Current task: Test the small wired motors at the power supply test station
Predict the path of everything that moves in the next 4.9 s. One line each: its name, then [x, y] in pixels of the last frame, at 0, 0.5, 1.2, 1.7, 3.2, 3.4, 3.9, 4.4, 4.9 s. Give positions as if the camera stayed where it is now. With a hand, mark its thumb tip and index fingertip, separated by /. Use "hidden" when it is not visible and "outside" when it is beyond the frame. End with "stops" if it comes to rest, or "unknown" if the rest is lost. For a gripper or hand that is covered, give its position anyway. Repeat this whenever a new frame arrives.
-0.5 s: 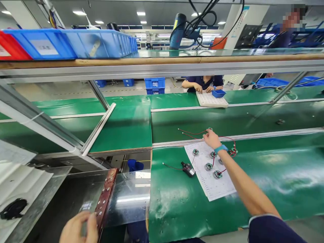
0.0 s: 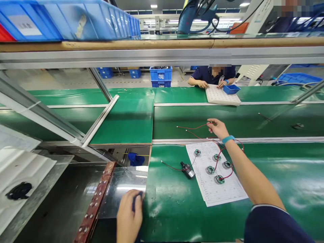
small round motor with green circuit board and red wire: [211, 123] [207, 163] [211, 171] [170, 191] [137, 206] [137, 205] [151, 210] [134, 223] outside
black plastic pump housing with white label: [188, 170] [187, 170] [187, 178] [160, 189] [149, 201] [149, 200] [159, 203] [161, 198] [110, 202]
left hand: [138, 197]/[140, 193] [183, 173]/[182, 161] [192, 185]/[191, 172] [165, 193]/[156, 185] [155, 202]/[147, 193] [156, 203]/[148, 193] [162, 203]/[157, 193] outside outside
right hand: [207, 124]/[207, 121] [205, 168]/[200, 163] [205, 177]/[201, 166] [173, 194]/[174, 178] [150, 208]/[147, 200] [149, 211]/[146, 201] [158, 208]/[156, 205] [154, 210]/[159, 197] [99, 216]/[112, 193]

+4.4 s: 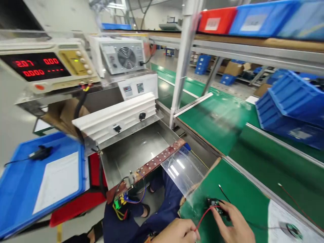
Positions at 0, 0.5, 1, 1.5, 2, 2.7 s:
small round motor with green circuit board and red wire: [215, 204] [186, 166] [145, 151] [143, 150] [148, 153] [150, 155]
black plastic pump housing with white label: [217, 207] [180, 164] [147, 150] [144, 153] [148, 156] [151, 157]
left hand: [195, 238]/[198, 242] [146, 217]/[146, 227] [122, 186]/[131, 187] [127, 165]/[128, 168] [128, 162]/[129, 161] [137, 166]/[137, 165]
right hand: [213, 210]/[217, 205] [180, 167]/[186, 161] [147, 151]/[152, 148] [144, 152]/[146, 150] [148, 154]/[151, 152] [149, 154]/[153, 153]

